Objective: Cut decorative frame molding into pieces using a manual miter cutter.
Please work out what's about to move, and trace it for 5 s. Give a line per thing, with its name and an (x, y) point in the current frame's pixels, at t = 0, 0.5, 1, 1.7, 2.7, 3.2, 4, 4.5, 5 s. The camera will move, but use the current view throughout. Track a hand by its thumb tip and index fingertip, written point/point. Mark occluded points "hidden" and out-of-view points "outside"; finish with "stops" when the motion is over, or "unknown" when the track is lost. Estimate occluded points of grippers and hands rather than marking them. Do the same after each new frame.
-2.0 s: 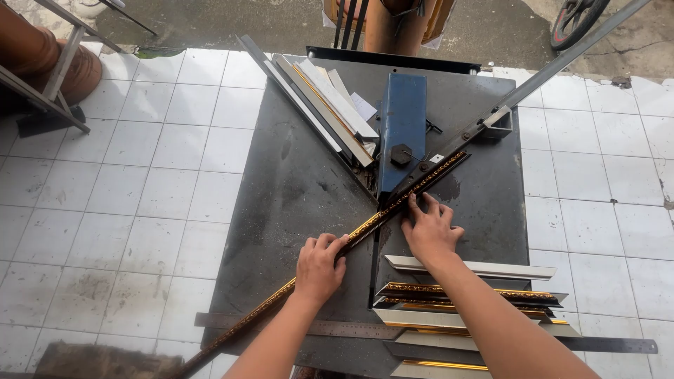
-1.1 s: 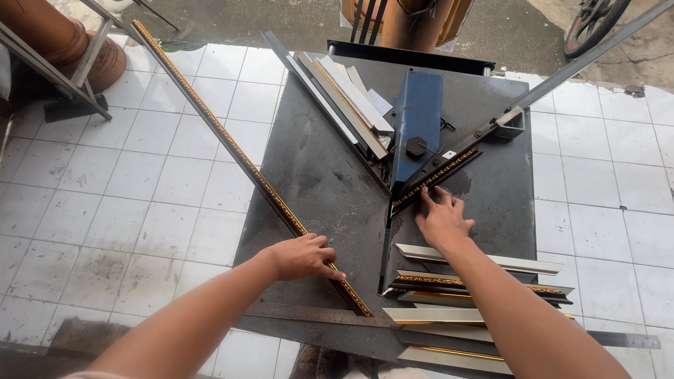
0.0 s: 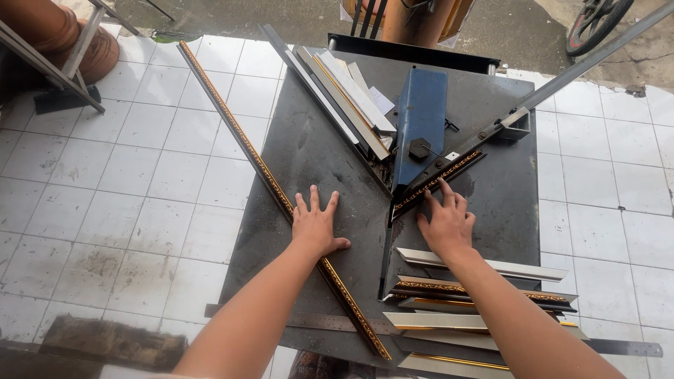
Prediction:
short black and gold molding piece: (438, 182) (436, 189) (432, 195) (438, 183) (441, 158) (438, 177) (435, 189) (444, 176) (439, 177)
left hand: (351, 247)/(334, 194) (347, 247)/(336, 189) (349, 247)/(336, 191) (350, 247)/(338, 191) (353, 222)/(343, 169) (350, 241)/(339, 188) stops
right hand: (421, 217)/(428, 195) (419, 209)/(417, 195) (421, 209)/(417, 204) (413, 203)/(441, 182) (415, 177)/(443, 159) (413, 195)/(443, 176) (415, 212)/(412, 208) (423, 203)/(441, 181) (413, 201)/(435, 183)

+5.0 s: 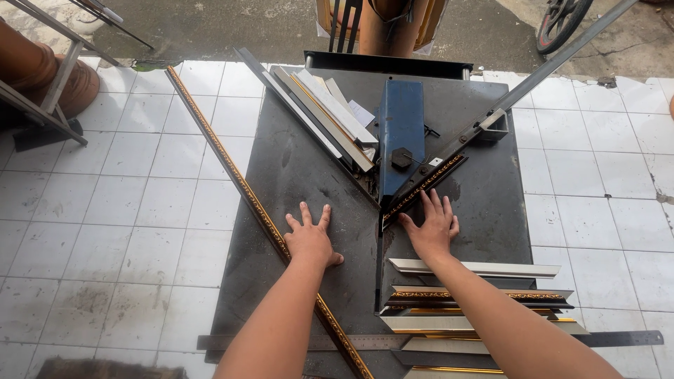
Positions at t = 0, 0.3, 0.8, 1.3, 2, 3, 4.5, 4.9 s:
short black and gold molding piece: (424, 187) (424, 188) (423, 189) (422, 189) (424, 167) (423, 183) (423, 196) (423, 184)
left hand: (341, 262)/(325, 208) (342, 263)/(325, 209) (341, 263)/(325, 209) (341, 263)/(325, 209) (343, 237)/(329, 187) (342, 256)/(326, 204) (336, 255)/(336, 198) (336, 254)/(337, 198)
right hand: (400, 213)/(421, 193) (399, 215)/(424, 190) (399, 216)/(424, 192) (397, 217)/(425, 191) (398, 194)/(425, 169) (398, 210)/(425, 184) (409, 214)/(406, 207) (401, 204)/(429, 184)

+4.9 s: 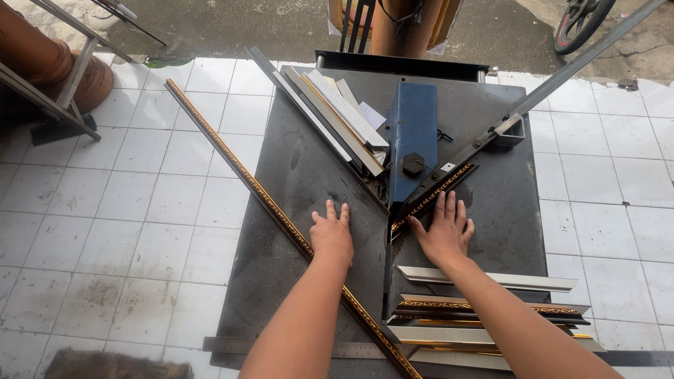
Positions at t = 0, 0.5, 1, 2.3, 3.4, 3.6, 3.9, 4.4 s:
short black and gold molding piece: (434, 196) (435, 195) (435, 195) (438, 161) (434, 201) (432, 210) (433, 207) (436, 190)
left hand: (343, 265)/(344, 207) (342, 265)/(345, 207) (344, 266)/(344, 208) (350, 233)/(349, 177) (347, 267)/(344, 207) stops
right hand: (410, 216)/(440, 195) (412, 211)/(443, 190) (411, 213)/(443, 189) (414, 183)/(443, 159) (414, 226)/(411, 212) (418, 229)/(415, 222) (418, 226)/(414, 222) (410, 215)/(436, 189)

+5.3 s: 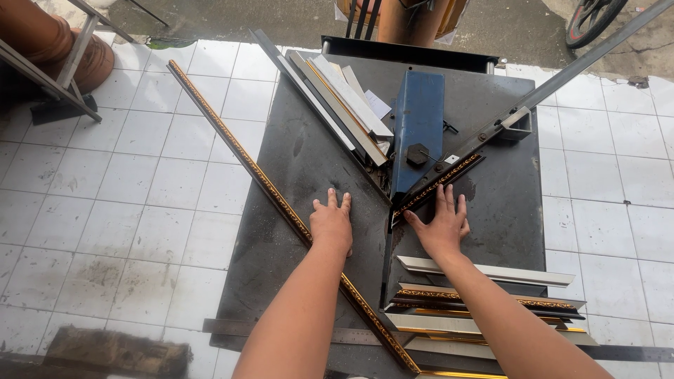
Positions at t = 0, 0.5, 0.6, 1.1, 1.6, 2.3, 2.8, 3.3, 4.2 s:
short black and gold molding piece: (438, 186) (437, 186) (437, 187) (438, 185) (443, 166) (439, 186) (434, 195) (436, 182) hidden
left hand: (345, 256)/(346, 197) (346, 256)/(347, 197) (346, 257)/(347, 197) (347, 256)/(347, 196) (346, 232)/(351, 179) (346, 252)/(346, 193) stops
right hand: (407, 211)/(439, 185) (406, 213)/(439, 186) (407, 212)/(439, 186) (406, 211)/(439, 185) (408, 194)/(441, 168) (415, 212)/(418, 195) (420, 217)/(420, 212) (411, 202)/(442, 179) unknown

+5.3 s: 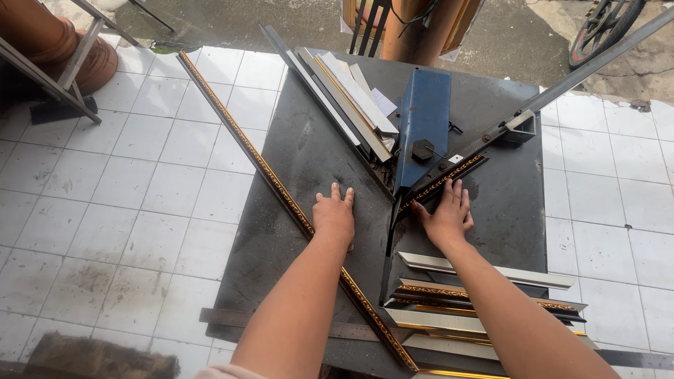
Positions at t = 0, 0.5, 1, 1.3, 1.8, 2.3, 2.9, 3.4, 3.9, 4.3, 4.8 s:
short black and gold molding piece: (442, 182) (441, 200) (442, 215) (444, 212) (443, 199) (442, 199) (442, 200) (444, 175) (444, 191) stops
left hand: (344, 246)/(351, 192) (343, 267)/(348, 208) (342, 266)/(348, 208) (341, 265)/(348, 209) (341, 264)/(349, 208) (343, 269)/(348, 210) (344, 270)/(348, 210) (350, 243)/(352, 185) (349, 259)/(352, 200) (348, 265)/(350, 205) (348, 265)/(351, 204)
right hand: (414, 203)/(448, 181) (413, 226)/(422, 214) (420, 236)/(415, 230) (418, 236)/(415, 223) (419, 221)/(447, 198) (417, 223)/(447, 200) (417, 223)/(446, 201) (419, 198)/(448, 176) (419, 213)/(450, 192) stops

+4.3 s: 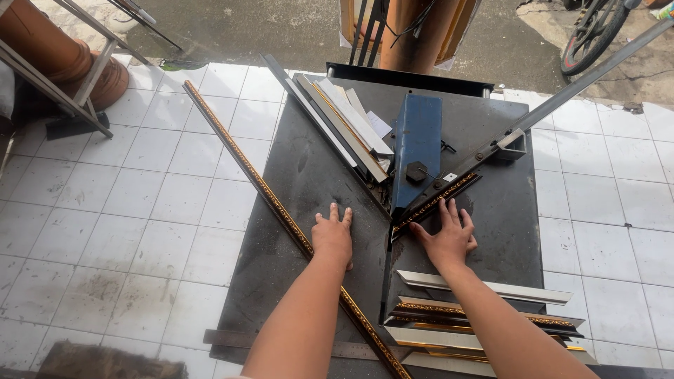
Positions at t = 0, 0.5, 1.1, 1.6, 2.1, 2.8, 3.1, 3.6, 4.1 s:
short black and gold molding piece: (436, 202) (436, 202) (441, 186) (436, 204) (435, 211) (439, 193) stops
left hand: (347, 270)/(348, 212) (348, 269)/(349, 211) (347, 246)/(354, 196) (345, 262)/(349, 205) stops
right hand: (414, 223)/(441, 201) (413, 223)/(442, 201) (418, 207)/(446, 186) (413, 226)/(418, 208) (421, 232)/(418, 224) (412, 216)/(444, 191) stops

